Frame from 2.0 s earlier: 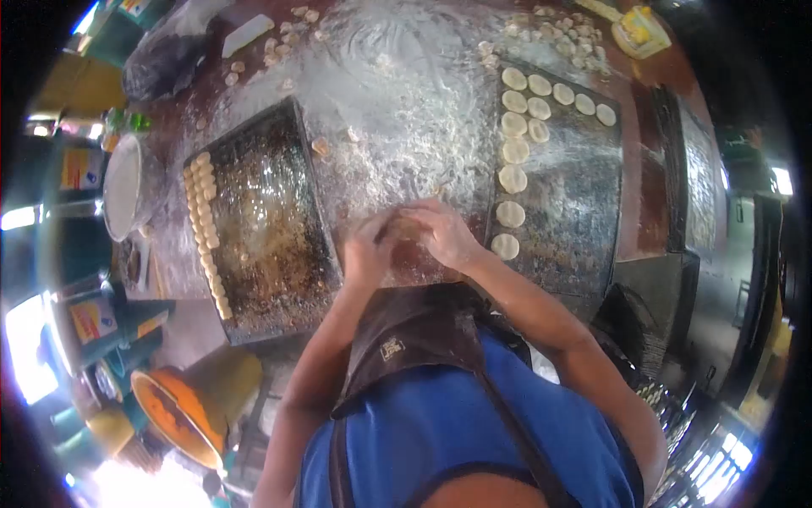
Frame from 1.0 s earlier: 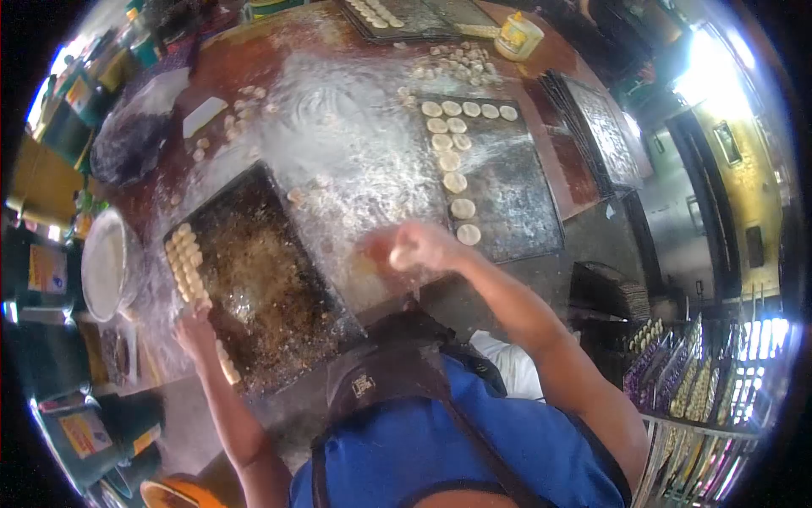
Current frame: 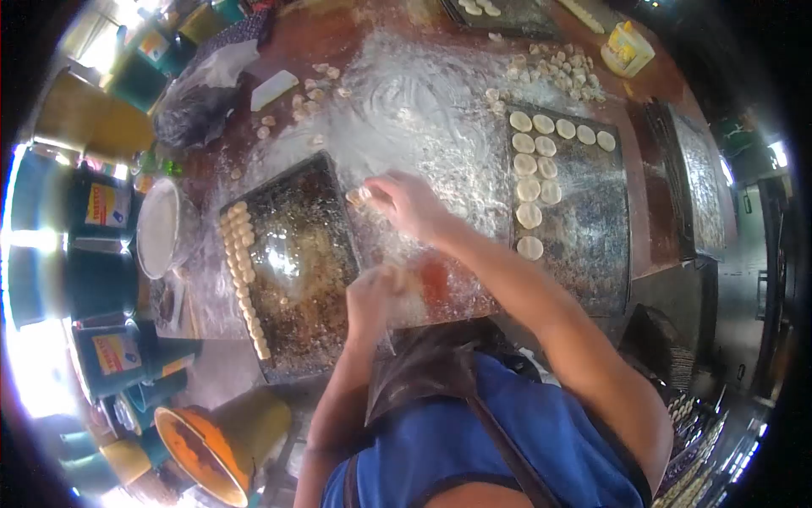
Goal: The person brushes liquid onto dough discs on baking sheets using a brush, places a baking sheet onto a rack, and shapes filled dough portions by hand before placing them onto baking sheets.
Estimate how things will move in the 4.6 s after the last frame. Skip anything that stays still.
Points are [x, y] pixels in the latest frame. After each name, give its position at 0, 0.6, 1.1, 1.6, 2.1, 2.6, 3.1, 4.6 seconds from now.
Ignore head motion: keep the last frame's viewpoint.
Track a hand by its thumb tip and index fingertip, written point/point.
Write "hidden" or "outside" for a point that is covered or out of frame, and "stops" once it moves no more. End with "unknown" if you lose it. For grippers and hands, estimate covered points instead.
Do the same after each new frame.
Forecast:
filled dough portion: [365, 193] [401, 291] [435, 279] [430, 284] [475, 275] [549, 220] stops
filled dough portion: hidden hidden hidden hidden hidden [358, 194] [322, 222] [442, 288]
tan filling ball: hidden hidden hidden hidden [238, 271] [377, 267] [348, 279] hidden
left hand: [394, 273]/[402, 275] [401, 294]/[409, 269] [422, 277]/[425, 267] [379, 293]/[377, 276] [239, 267]/[232, 259] [381, 269]/[376, 259] [342, 274]/[354, 273] [420, 295]/[428, 276]
right hand: [372, 206]/[368, 191] [414, 299]/[400, 284] [443, 276]/[436, 266] [395, 268]/[396, 247] [468, 283]/[478, 264] [533, 222]/[540, 217] [339, 229]/[340, 227] [436, 278]/[428, 266]

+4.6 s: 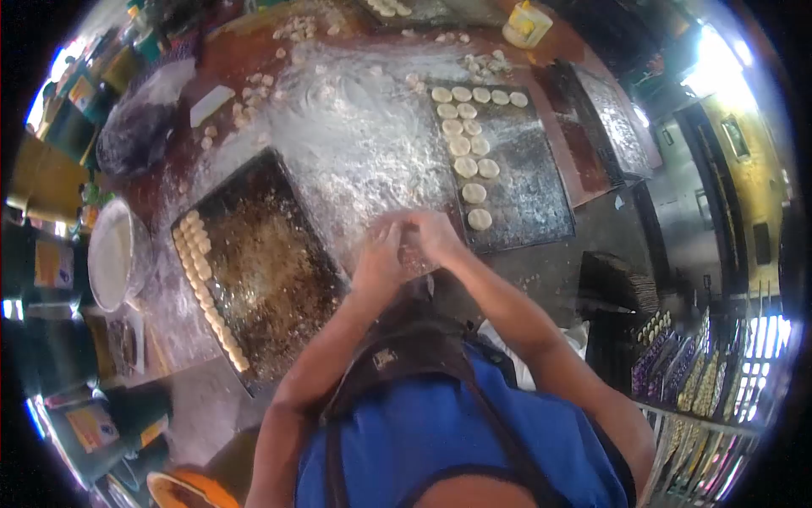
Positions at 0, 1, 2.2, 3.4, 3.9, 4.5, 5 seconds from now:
filled dough portion: [407, 237] [384, 227] [500, 189] hidden hidden hidden [496, 191]
handful of dough pieces: hidden hidden hidden [319, 109] [257, 91] [330, 135] [391, 167]
left hand: [389, 248]/[392, 229] [342, 262]/[329, 237] [353, 208]/[346, 193] [182, 328]/[180, 327] [178, 323]/[177, 327] [178, 323]/[177, 324] [244, 363]/[235, 357]
right hand: [400, 229]/[389, 221] [360, 216]/[367, 191] [505, 179]/[505, 168] [298, 114]/[304, 111] [249, 109]/[253, 103] [315, 145]/[313, 129] [422, 199]/[418, 186]

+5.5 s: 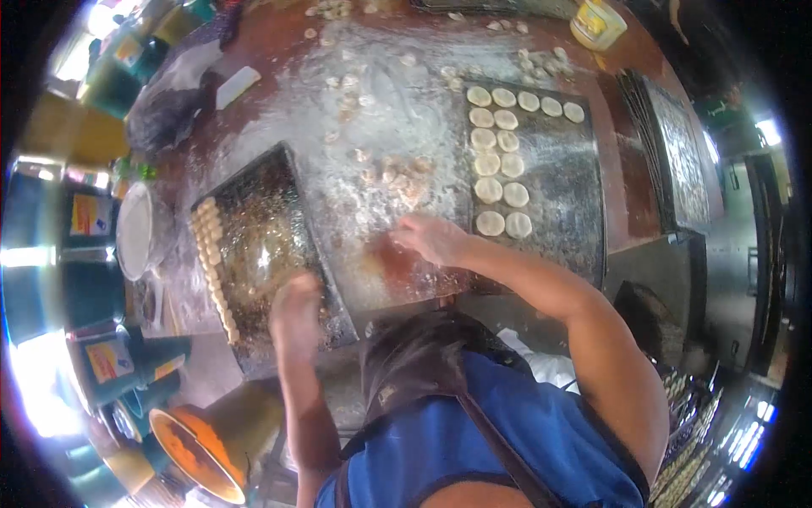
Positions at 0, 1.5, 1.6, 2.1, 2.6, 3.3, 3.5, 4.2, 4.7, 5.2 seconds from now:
filled dough portion: [401, 234] [399, 265] [401, 265] [401, 265] [518, 259] stops
filled dough portion: hidden hidden hidden hidden hidden [392, 189] [348, 267] [392, 265] stops
tan filling ball: hidden [235, 327] [235, 327] [226, 342] [251, 273] [365, 255] [323, 275] hidden hidden hidden
left hand: [306, 291]/[311, 286] [387, 269]/[389, 256] [393, 272]/[395, 256] [233, 347]/[228, 336] [252, 262]/[252, 252] [380, 255]/[384, 250] [339, 260]/[352, 258] [378, 264]/[385, 255] [390, 272]/[396, 259] [230, 331]/[223, 320]
right hand: [407, 238]/[407, 236] [402, 261]/[395, 250] [396, 257]/[388, 250] [368, 249]/[389, 236] [523, 262]/[531, 249] [395, 203]/[395, 185] [351, 274]/[348, 255] [389, 274]/[388, 259] [387, 266]/[381, 249] [384, 274]/[396, 249]

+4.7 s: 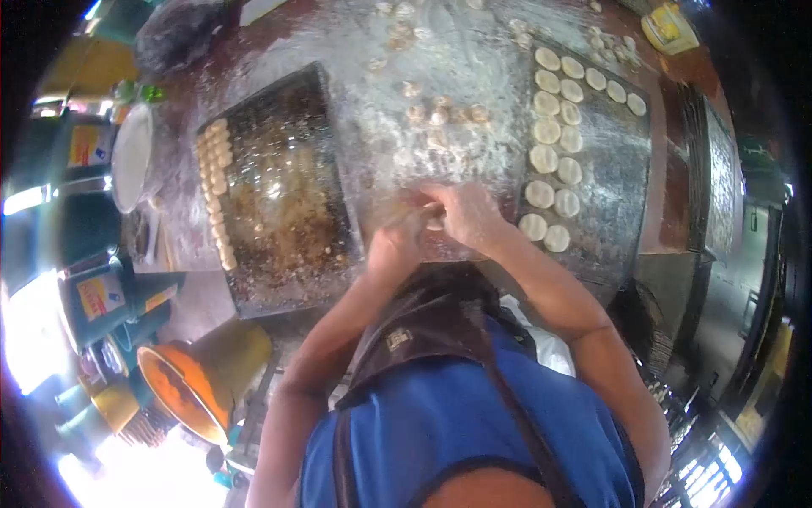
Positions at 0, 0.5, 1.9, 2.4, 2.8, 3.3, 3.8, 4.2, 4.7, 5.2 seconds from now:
filled dough portion: [433, 218] [433, 217] [594, 103] stops
filled dough portion: hidden hidden [369, 226] [421, 232] [432, 217] [406, 215] [600, 144] [600, 127] [593, 127] [593, 127]
filled dough portion: hidden hidden hidden hidden hidden hidden hidden hidden [405, 177] [373, 224]
tan filling ball: [230, 263] [226, 265] [365, 219] hidden hidden hidden hidden hidden hidden hidden
tan filling ball: hidden hidden hidden hidden hidden hidden [228, 191] [416, 218] [385, 195] hidden
left hand: [428, 227]/[437, 214] [229, 272]/[223, 259] [357, 215]/[371, 204] [403, 218]/[418, 205] [412, 215]/[416, 207] [281, 231]/[280, 211] [231, 192]/[223, 185] [414, 214]/[411, 200] [373, 186]/[391, 188] [375, 224]/[393, 202]
right hand: [426, 220]/[421, 199] [420, 228]/[435, 201] [381, 232]/[385, 199] [427, 226]/[424, 208] [437, 219]/[430, 203] [370, 187]/[394, 158] [589, 153]/[605, 130] [573, 125]/[592, 117] [400, 180]/[402, 167] [391, 234]/[390, 216]

